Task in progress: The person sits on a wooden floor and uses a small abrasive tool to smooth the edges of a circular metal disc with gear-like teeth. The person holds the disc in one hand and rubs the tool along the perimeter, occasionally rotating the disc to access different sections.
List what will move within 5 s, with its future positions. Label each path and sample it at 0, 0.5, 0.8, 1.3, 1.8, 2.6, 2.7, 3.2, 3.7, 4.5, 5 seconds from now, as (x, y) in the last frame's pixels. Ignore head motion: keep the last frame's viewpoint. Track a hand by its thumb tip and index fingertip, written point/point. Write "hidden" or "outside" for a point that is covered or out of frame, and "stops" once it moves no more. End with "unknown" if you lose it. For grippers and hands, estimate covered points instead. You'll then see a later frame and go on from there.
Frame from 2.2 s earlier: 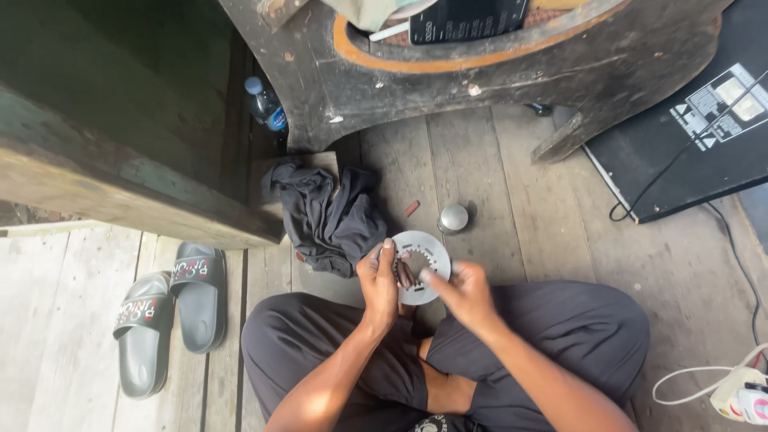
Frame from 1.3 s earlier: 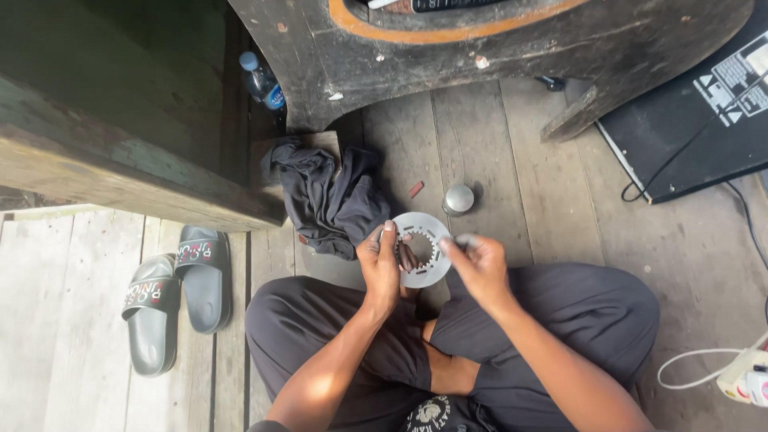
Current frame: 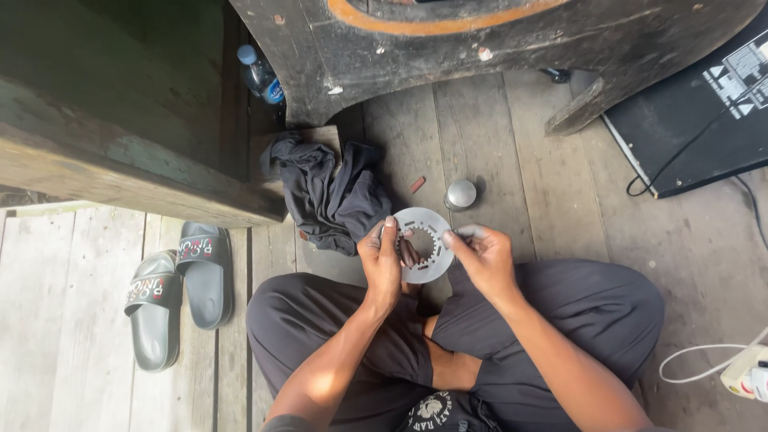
small gray abrasive piece: (452, 235) (430, 266) (445, 253) (430, 265) (452, 235) (438, 251) (433, 262) (447, 239) (435, 258) (435, 258) (443, 253)
right hand: (441, 233)/(446, 243) (419, 264)/(428, 273) (435, 250)/(445, 261) (422, 266)/(428, 272) (445, 236)/(446, 247) (432, 249)/(430, 258) (421, 262)/(423, 260) (443, 241)/(437, 262) (423, 255)/(426, 263) (427, 258)/(431, 269) (432, 254)/(435, 273)

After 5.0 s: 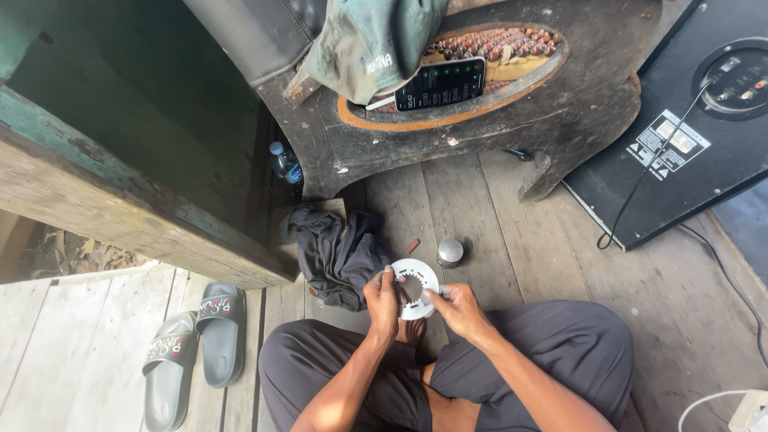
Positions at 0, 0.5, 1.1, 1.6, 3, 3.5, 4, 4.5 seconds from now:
small gray abrasive piece: (430, 290) (437, 283) (428, 290) (428, 288) (434, 285) (431, 289) (453, 277) (448, 283)
right hand: (421, 292)/(424, 309) (430, 284)/(431, 312) (421, 290)/(426, 310) (424, 291)/(429, 310) (430, 283)/(438, 305) (424, 288)/(429, 308) (449, 280)/(446, 277) (444, 285)/(444, 278)

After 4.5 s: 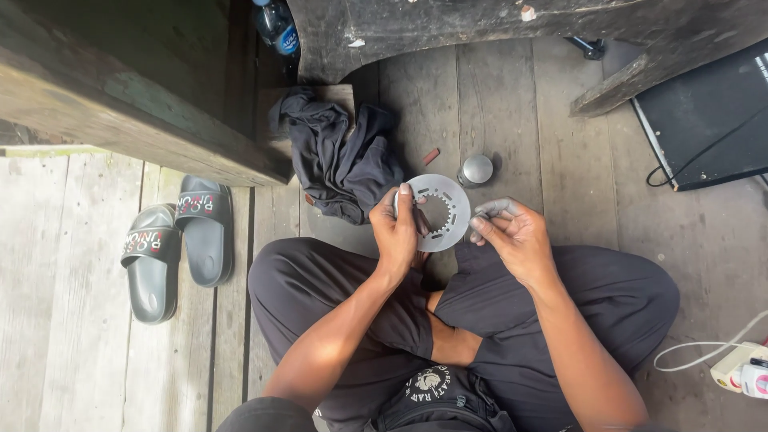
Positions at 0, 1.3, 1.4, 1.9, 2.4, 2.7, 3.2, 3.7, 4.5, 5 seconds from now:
toothed metal disc: (432, 212) (445, 227) (445, 227) (439, 224) (440, 227) (438, 225) (427, 208) (429, 212) (448, 236) (439, 222)
small gray abrasive piece: (480, 218) (467, 218) (469, 218) (468, 217) (465, 211) (462, 212) (497, 195) (471, 217) stops
left hand: (405, 186)/(427, 202) (424, 205)/(435, 225) (427, 206)/(437, 225) (417, 194)/(432, 216) (421, 199)/(435, 218) (416, 198)/(431, 215) (399, 183)/(419, 200) (400, 187)/(419, 202) (433, 206)/(444, 228) (416, 193)/(434, 215)
right hand: (474, 220)/(475, 211) (459, 221)/(457, 220) (460, 219)/(457, 222) (459, 215)/(457, 219) (458, 208)/(456, 217) (453, 209)/(450, 214) (500, 186)/(488, 193) (463, 221)/(471, 213) (466, 214)/(467, 206) (467, 215)/(468, 224)

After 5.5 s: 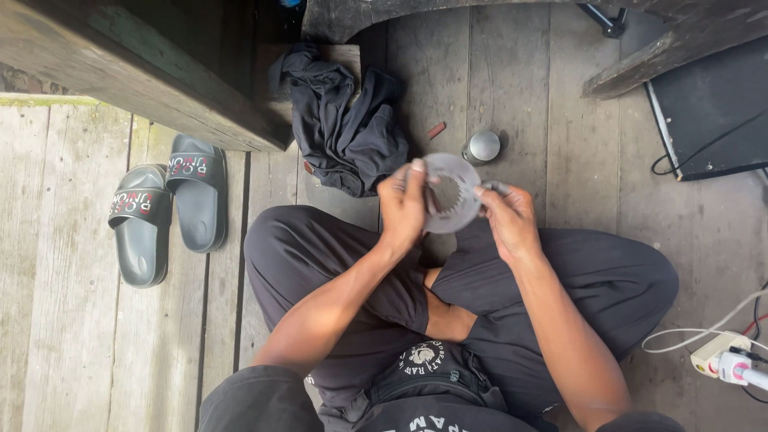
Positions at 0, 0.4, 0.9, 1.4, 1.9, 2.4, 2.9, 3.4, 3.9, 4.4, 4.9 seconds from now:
toothed metal disc: (444, 192) (435, 186) (429, 182) (436, 187) (453, 171) (446, 198) (437, 182) (444, 190) (440, 196) (442, 196) (433, 192)
small gray abrasive piece: (482, 188) (470, 197) (456, 208) (472, 185) (487, 180) (479, 196) (470, 199) (480, 196) (471, 201) (474, 190) (468, 202)
left hand: (418, 163)/(437, 184) (404, 163)/(429, 178) (399, 159)/(422, 175) (407, 161)/(431, 179) (426, 155)/(441, 170) (448, 163)/(446, 190) (424, 149)/(429, 179) (433, 158)/(443, 174) (433, 160)/(435, 190) (432, 162)/(437, 189) (423, 156)/(432, 186)
right hand: (475, 188)/(476, 195) (457, 197)/(460, 200) (447, 207)/(449, 213) (465, 182)/(462, 190) (476, 181)/(475, 187) (465, 198)/(472, 205) (455, 202)/(462, 201) (460, 195)/(471, 204) (455, 202)/(466, 213) (462, 191)/(470, 210) (453, 209)/(451, 196)

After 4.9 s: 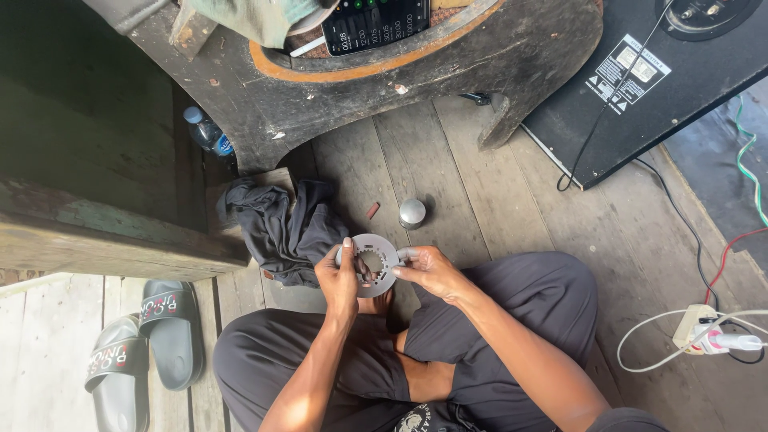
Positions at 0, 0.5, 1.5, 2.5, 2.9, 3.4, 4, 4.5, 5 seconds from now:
toothed metal disc: (367, 265) (370, 261) (377, 265) (384, 272) (381, 272) (386, 273) (380, 271) (378, 270) (389, 278)
small gray abrasive piece: (401, 264) (397, 251) (403, 252) (406, 249) (402, 246) (405, 245) (403, 251) (400, 249) (406, 253)
left hand: (349, 239)/(363, 260) (346, 241)/(361, 257) (359, 242)/(373, 268) (365, 251)/(381, 275) (359, 251)/(376, 272) (366, 251)/(380, 279) (356, 248)/(373, 269) (355, 248)/(371, 265) (367, 258)/(382, 280)
right hand: (390, 274)/(385, 264) (390, 258)/(390, 243) (392, 253)/(393, 257) (399, 249)/(406, 265) (396, 246)/(408, 268) (401, 245)/(407, 265) (402, 253)/(402, 265) (395, 249)/(398, 266) (397, 253)/(410, 271)

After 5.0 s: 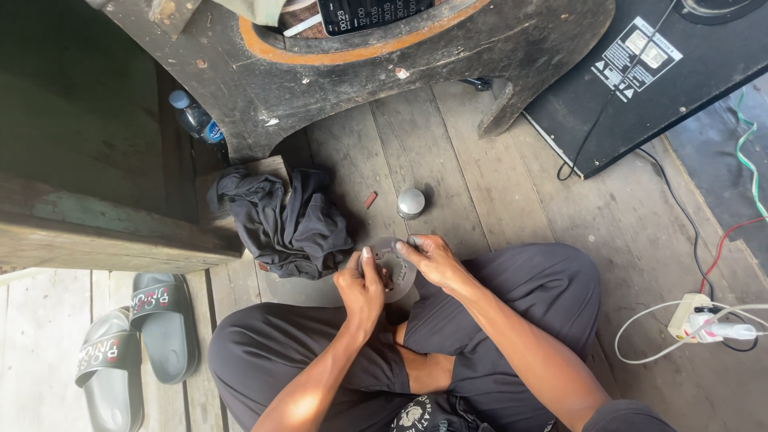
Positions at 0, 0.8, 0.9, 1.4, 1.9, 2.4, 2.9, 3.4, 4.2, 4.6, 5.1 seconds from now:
toothed metal disc: (388, 270) (383, 265) (388, 265) (366, 259) (371, 257) (362, 252) (358, 252) (359, 253) (390, 269) (382, 269) (389, 282)
small gray abrasive piece: (404, 244) (403, 240) (406, 236) (394, 254) (397, 240) (382, 258) (377, 262) (375, 270) (403, 229) (391, 241) (397, 244)
left hand: (365, 250)/(381, 272) (357, 245)/(373, 263) (365, 245)/(382, 265) (337, 241)/(359, 253) (339, 241)/(364, 249) (327, 242)/(353, 250) (325, 246)/(350, 255) (327, 245)/(349, 254) (369, 247)/(384, 264) (365, 240)/(375, 263) (381, 247)/(387, 279)
right hand: (396, 244)/(409, 262) (398, 238)/(403, 256) (403, 234)/(409, 256) (386, 259)/(382, 253) (391, 242)/(392, 255) (375, 258)/(379, 265) (368, 261)/(375, 269) (365, 270)/(370, 265) (398, 226)/(408, 251) (380, 241)/(381, 243) (385, 246)/(387, 249)

